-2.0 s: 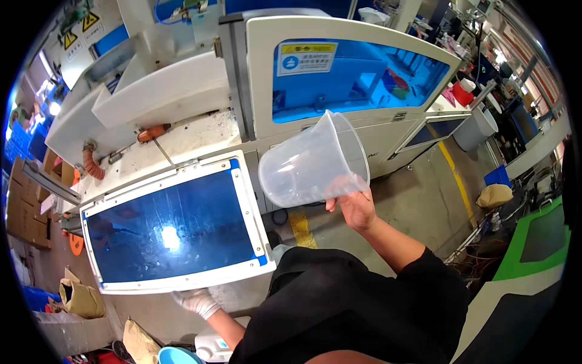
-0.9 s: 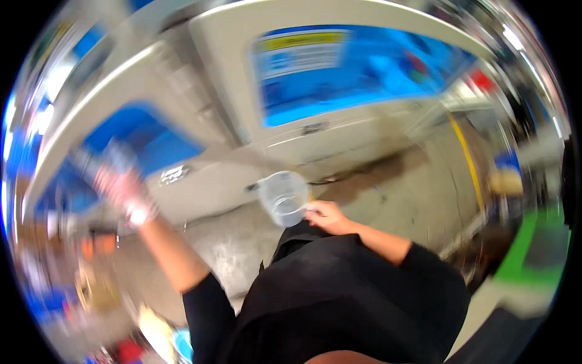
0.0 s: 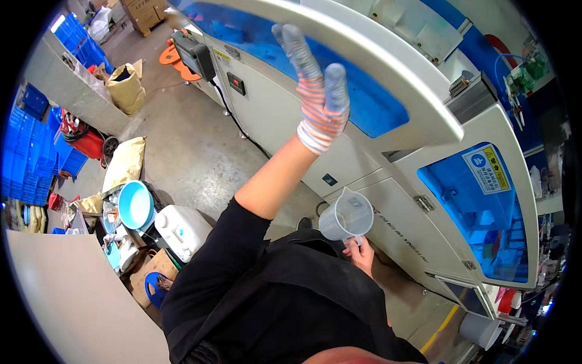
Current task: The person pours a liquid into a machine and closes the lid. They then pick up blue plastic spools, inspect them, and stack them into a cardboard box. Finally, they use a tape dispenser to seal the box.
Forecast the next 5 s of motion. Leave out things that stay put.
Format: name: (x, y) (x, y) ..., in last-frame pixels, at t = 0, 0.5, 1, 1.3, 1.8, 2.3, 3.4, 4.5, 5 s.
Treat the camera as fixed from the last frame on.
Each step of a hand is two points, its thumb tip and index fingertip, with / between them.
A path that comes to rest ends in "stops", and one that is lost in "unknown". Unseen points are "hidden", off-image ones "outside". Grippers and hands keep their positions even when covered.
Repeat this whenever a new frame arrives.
clear plastic measuring jug: (346, 217) (356, 222) (390, 184) (319, 60) (328, 71) (508, 227) (367, 243) (335, 184) (335, 129)
white hinged machine lid with blue window: (314, 73) (251, 133) (246, 139) (254, 142) (259, 145) (314, 84) (313, 43) stops
grey metal cabinet door: (277, 123) (277, 123) (277, 123) (277, 123) (277, 123) (277, 123) (318, 147) (225, 186) (187, 193)
left hand: (339, 71)/(291, 32) (272, 169)/(279, 139) (258, 203)/(274, 177) (262, 211)/(281, 187) (262, 214)/(285, 193) (326, 113)/(298, 67) (330, 197)/(332, 195) (226, 232)/(226, 226) (180, 255)/(172, 257)
right hand: (352, 240)/(349, 241) (350, 243)/(347, 244) (394, 212)/(389, 208) (337, 91)/(340, 88) (352, 92)/(359, 89) (473, 261)/(475, 236) (369, 263)/(373, 266) (351, 203)/(344, 207) (342, 123)/(339, 134)

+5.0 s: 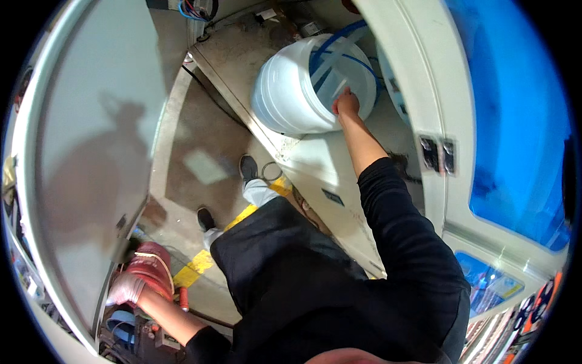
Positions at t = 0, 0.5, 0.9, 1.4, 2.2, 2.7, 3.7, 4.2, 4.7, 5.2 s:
clear plastic measuring jug: (331, 89) (336, 90) (339, 90) (335, 92) (347, 195) hidden (549, 154) (543, 227) (462, 322) (427, 292)
grey metal cabinet door: (96, 155) (107, 154) (108, 149) (87, 148) (108, 139) (121, 132) (151, 111) (138, 130) (173, 138) (268, 127)
left hand: (104, 276)/(96, 279) (108, 275)/(102, 279) (106, 277)/(100, 282) (97, 274)/(95, 280) (83, 309)/(73, 283) (79, 270)/(70, 260) (95, 272)/(105, 292) (124, 275)/(99, 258) (238, 301)/(192, 270) (341, 239)/(330, 195)
right hand: (344, 86)/(333, 97) (330, 96)/(329, 101) (339, 90)/(336, 93) (355, 97)/(353, 98) (376, 202)/(371, 213) unknown

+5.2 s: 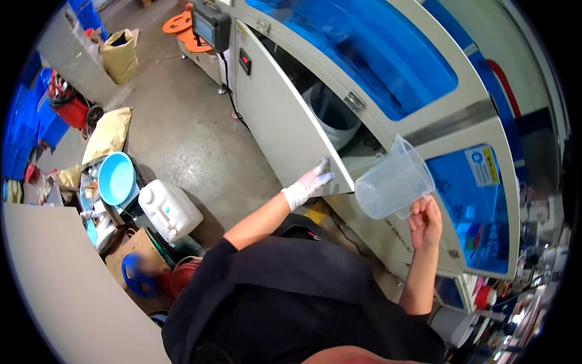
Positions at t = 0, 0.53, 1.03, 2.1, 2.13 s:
clear plastic measuring jug: (394, 182) (386, 138) (424, 146) (397, 97) (397, 98)
white hinged machine lid with blue window: (364, 50) (364, 50) (340, 13) (281, 19) (279, 19)
grey metal cabinet door: (286, 123) (295, 105) (296, 56) hidden hidden
left hand: (333, 174)/(326, 156) (355, 127)/(351, 125) outside (211, 49)/(230, 37) (209, 52)/(228, 38)
right hand: (432, 200)/(425, 207) (427, 156)/(418, 161) (447, 188)/(438, 188) (416, 113)/(412, 118) (414, 114)/(411, 119)

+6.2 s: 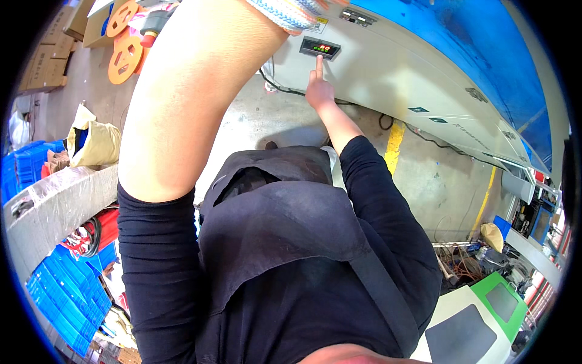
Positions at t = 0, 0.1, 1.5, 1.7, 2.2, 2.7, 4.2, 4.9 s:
white hinged machine lid with blue window: (468, 55) (469, 54) (473, 59) (472, 59) (471, 58) (479, 63) (379, 72) (379, 72)
left hand: outside outside outside outside outside outside (253, 167)/(255, 152) (290, 134)/(289, 124)
right hand: (314, 88)/(314, 75) (315, 88)/(315, 75) (310, 86)/(313, 77) (310, 89)/(312, 79) (305, 86)/(305, 76) (299, 100)/(301, 88) (358, 100)/(355, 95) (385, 148)/(374, 152)

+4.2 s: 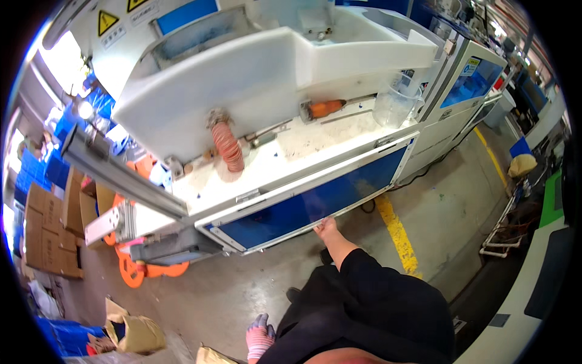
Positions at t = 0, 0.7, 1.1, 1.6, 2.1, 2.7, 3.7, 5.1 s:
stack of blue plastic reels: hidden hidden hidden (180, 179) (180, 179) (180, 179) (182, 192) (75, 231)
single blue plastic reel: hidden hidden hidden hidden hidden (151, 189) (158, 188) (59, 227)
left hand: (269, 326)/(264, 315) (285, 287)/(280, 279) (283, 329)/(279, 327) (265, 355)/(265, 353) (194, 354)/(194, 352) (157, 358)/(160, 357) (115, 308)/(118, 307) (63, 231)/(60, 221)
right hand: (322, 219)/(317, 217) (362, 244)/(358, 252) (335, 252)/(335, 259) (259, 287)/(259, 282) (191, 304)/(202, 293) (161, 284)/(163, 280) (165, 219)/(175, 207) (68, 221)/(66, 226)

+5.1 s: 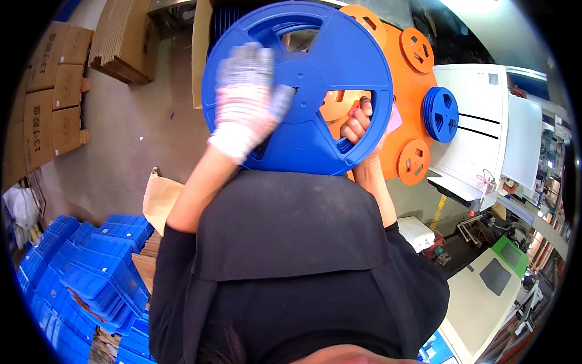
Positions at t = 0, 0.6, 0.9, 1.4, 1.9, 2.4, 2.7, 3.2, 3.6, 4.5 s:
stack of blue plastic reels: (298, 91) (328, 80) (336, 85) (340, 65) (338, 57) (345, 56) (371, 69) (347, 99) (351, 100) (350, 70)
single blue plastic reel: (298, 84) (342, 57) (343, 67) (341, 25) (325, 8) outside (328, 17) outside outside outside
left hand: (283, 91)/(271, 52) (312, 73)/(321, 53) (228, 42)/(234, 25) (255, 63)/(278, 56) (252, 73)/(269, 67) (258, 73)/(274, 68) (264, 72)/(275, 65) (227, 49)/(232, 41) (224, 52)/(233, 42) (224, 55)/(235, 48)
right hand: (397, 108)/(371, 111) (403, 119)/(382, 113) (406, 139)/(386, 130) (416, 131)/(391, 114) (424, 96)/(386, 77) (425, 86)/(368, 63) (417, 78)/(379, 60) (414, 120)/(384, 105) (412, 118)/(385, 104) (405, 79)/(377, 58)

